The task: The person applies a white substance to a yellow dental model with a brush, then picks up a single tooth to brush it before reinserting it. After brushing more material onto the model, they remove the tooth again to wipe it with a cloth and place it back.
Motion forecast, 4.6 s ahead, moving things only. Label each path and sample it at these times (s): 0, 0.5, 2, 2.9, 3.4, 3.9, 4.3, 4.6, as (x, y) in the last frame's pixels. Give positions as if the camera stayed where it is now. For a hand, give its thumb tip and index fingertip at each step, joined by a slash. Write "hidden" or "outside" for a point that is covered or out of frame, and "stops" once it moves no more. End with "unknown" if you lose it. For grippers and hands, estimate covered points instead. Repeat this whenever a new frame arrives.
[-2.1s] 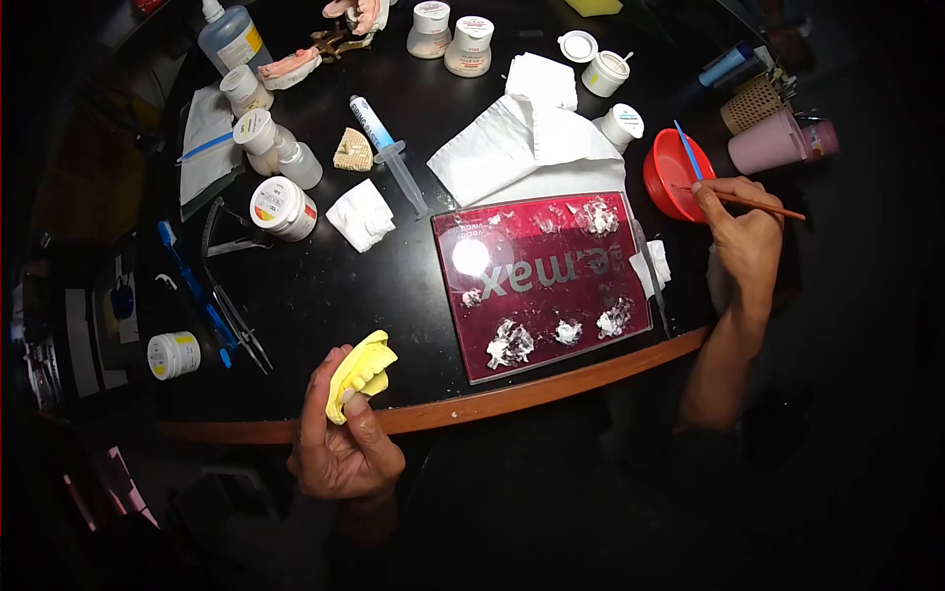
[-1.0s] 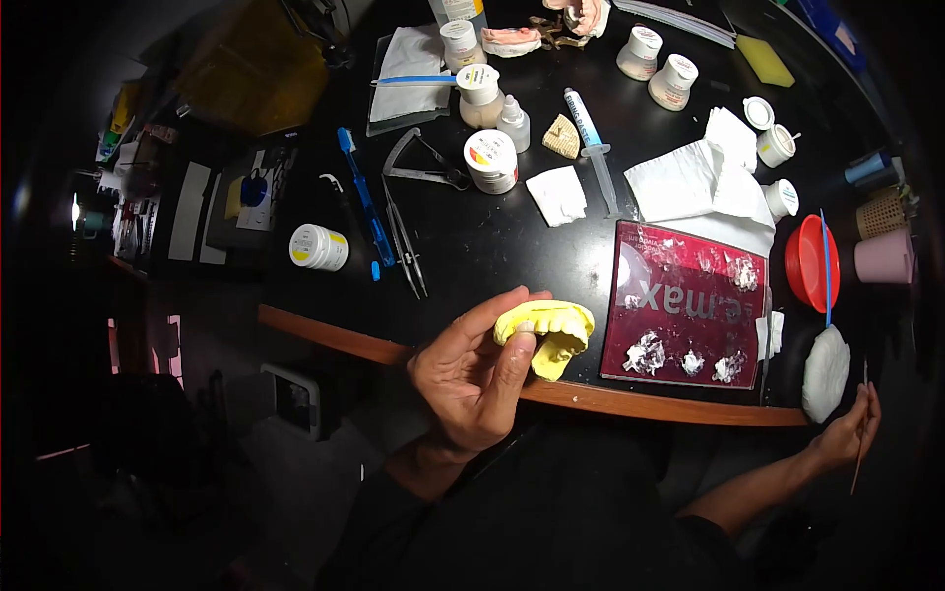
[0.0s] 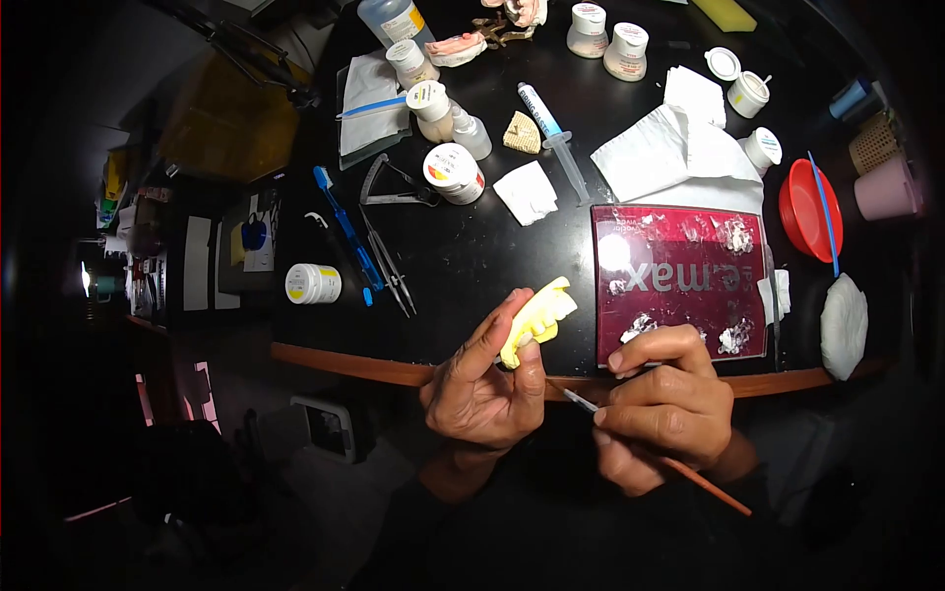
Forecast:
orange-handled brush: (654, 452) (620, 425) (609, 415) stops
left hand: (530, 339)/(503, 309) (528, 348)/(499, 318) (532, 340)/(506, 310) (533, 342)/(508, 309) (531, 329)/(517, 295) (529, 329)/(517, 295) (524, 334)/(486, 298) (526, 334)/(483, 301)
right hand: (601, 421)/(600, 415) (568, 396)/(592, 394) (562, 387)/(585, 387) (558, 388)/(581, 387) (562, 382)/(590, 386) (560, 379)/(586, 384) (563, 374)/(592, 387) (562, 372)/(591, 388)

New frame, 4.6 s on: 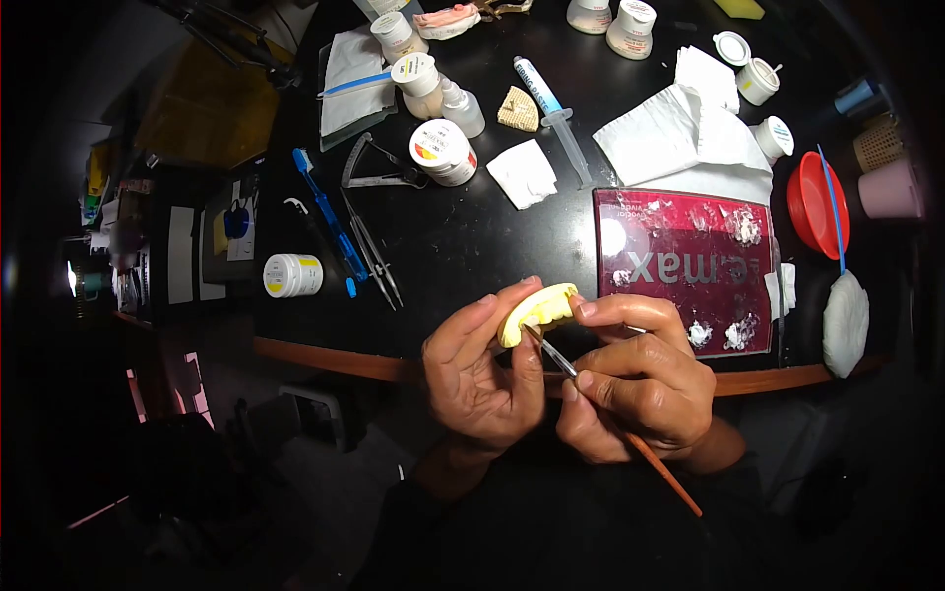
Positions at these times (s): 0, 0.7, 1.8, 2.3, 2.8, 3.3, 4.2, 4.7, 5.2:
orange-handled brush: (614, 418) (617, 422) (624, 422) (614, 420) (615, 421) (614, 420) (707, 368) stops
right hand: (565, 375)/(597, 393) (560, 382)/(588, 388) (570, 378)/(602, 395) (562, 379)/(594, 396) (563, 381)/(595, 397) (562, 382)/(589, 391) (673, 325)/(688, 337) (670, 321)/(680, 329) (667, 317)/(675, 329)

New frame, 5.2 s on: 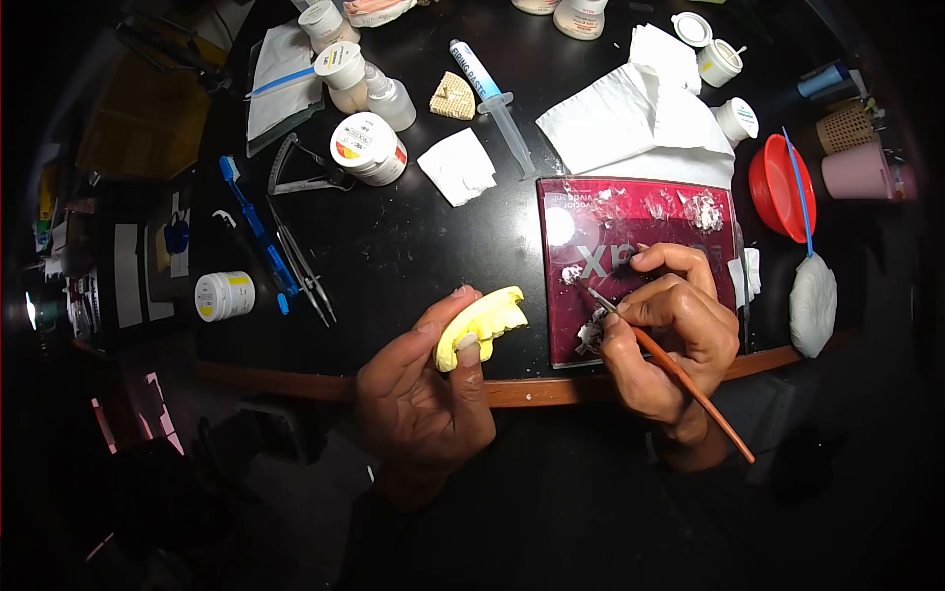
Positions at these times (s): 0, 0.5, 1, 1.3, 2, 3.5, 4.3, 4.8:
orange-handled brush: (666, 366) (602, 430) (562, 431) (562, 432) (556, 434) stops
right hand: (625, 317)/(636, 331) (556, 404)/(576, 398) (512, 408)/(531, 407) (507, 411)/(529, 407) (499, 421)/(523, 413) (500, 435)/(521, 416) stops

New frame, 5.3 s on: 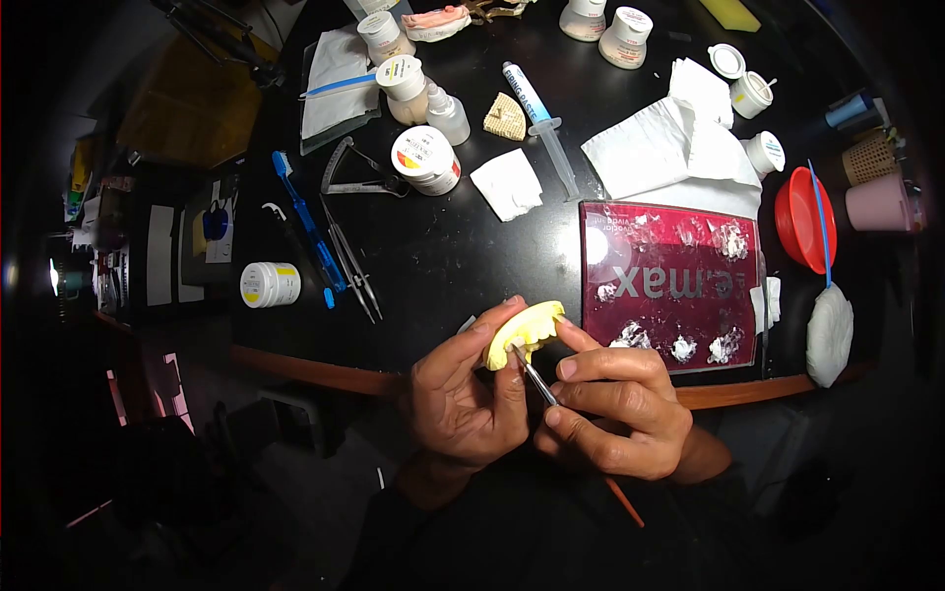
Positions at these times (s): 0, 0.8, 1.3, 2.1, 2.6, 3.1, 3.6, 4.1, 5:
orange-handled brush: (579, 436) (579, 436) (581, 438) (585, 435) (589, 437) (586, 435) (585, 435) (584, 435) (837, 343)

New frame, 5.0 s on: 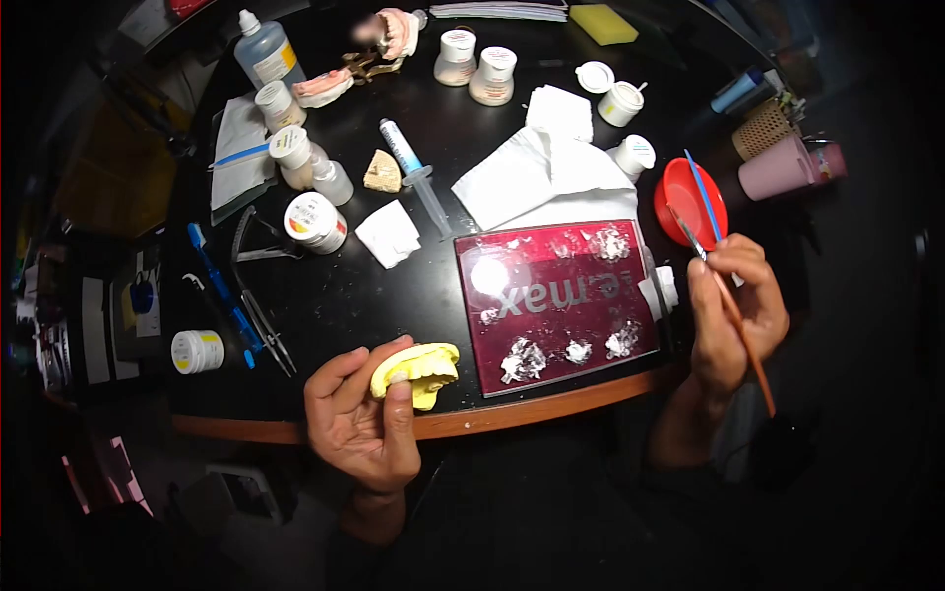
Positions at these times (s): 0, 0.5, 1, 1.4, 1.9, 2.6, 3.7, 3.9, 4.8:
yellow dental model: (418, 371) (451, 392) (465, 356) (504, 282) (472, 273) (479, 291) (475, 297) stops
orange-handled brush: (729, 306) (788, 260) (799, 341) (656, 414) (647, 341) (621, 336) (613, 340) (612, 348) (601, 352)
left hand: (398, 383)/(357, 349) (425, 387)/(411, 353) (441, 350)/(433, 308) (487, 283)/(448, 181) (451, 274)/(419, 172) (460, 287)/(439, 191) (459, 292)/(440, 193) stops
right hand: (688, 269)/(707, 260) (756, 239)/(761, 235) (782, 316)/(782, 317) (601, 391)/(613, 387) (587, 345)/(583, 320) (563, 324)/(566, 304) (556, 322)/(558, 308) (552, 320)/(552, 312) (545, 332)/(548, 325)

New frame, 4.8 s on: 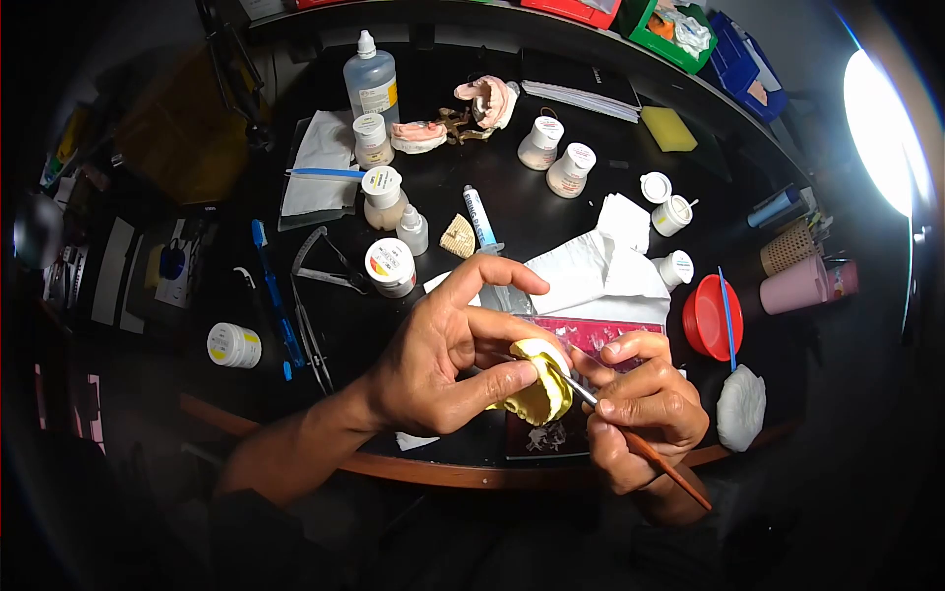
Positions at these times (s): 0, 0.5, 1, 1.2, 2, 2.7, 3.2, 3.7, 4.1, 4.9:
yellow dental model: (539, 381) (533, 386) (530, 387) (530, 388) (540, 389) (536, 381) (542, 364) (547, 356) (535, 336) (530, 369)
orange-handled brush: (631, 436) (635, 427) (631, 426) (633, 426) (648, 433) (636, 438) (624, 413) (624, 413) (615, 440) (599, 393)
left hand: (527, 373)/(530, 283) (523, 377)/(530, 283) (523, 379)/(531, 286) (525, 381)/(532, 290) (527, 379)/(539, 300) (526, 372)/(539, 297) (523, 366)/(540, 328) (530, 365)/(535, 330) (518, 348)/(522, 315) (505, 324)/(503, 322)
right hand: (588, 414)/(597, 410) (594, 405)/(601, 406) (590, 404)/(596, 407) (591, 404)/(597, 405) (607, 411)/(614, 412) (600, 423)/(607, 407) (575, 396)/(596, 370) (569, 401)/(602, 370) (579, 418)/(596, 399) (542, 374)/(570, 340)

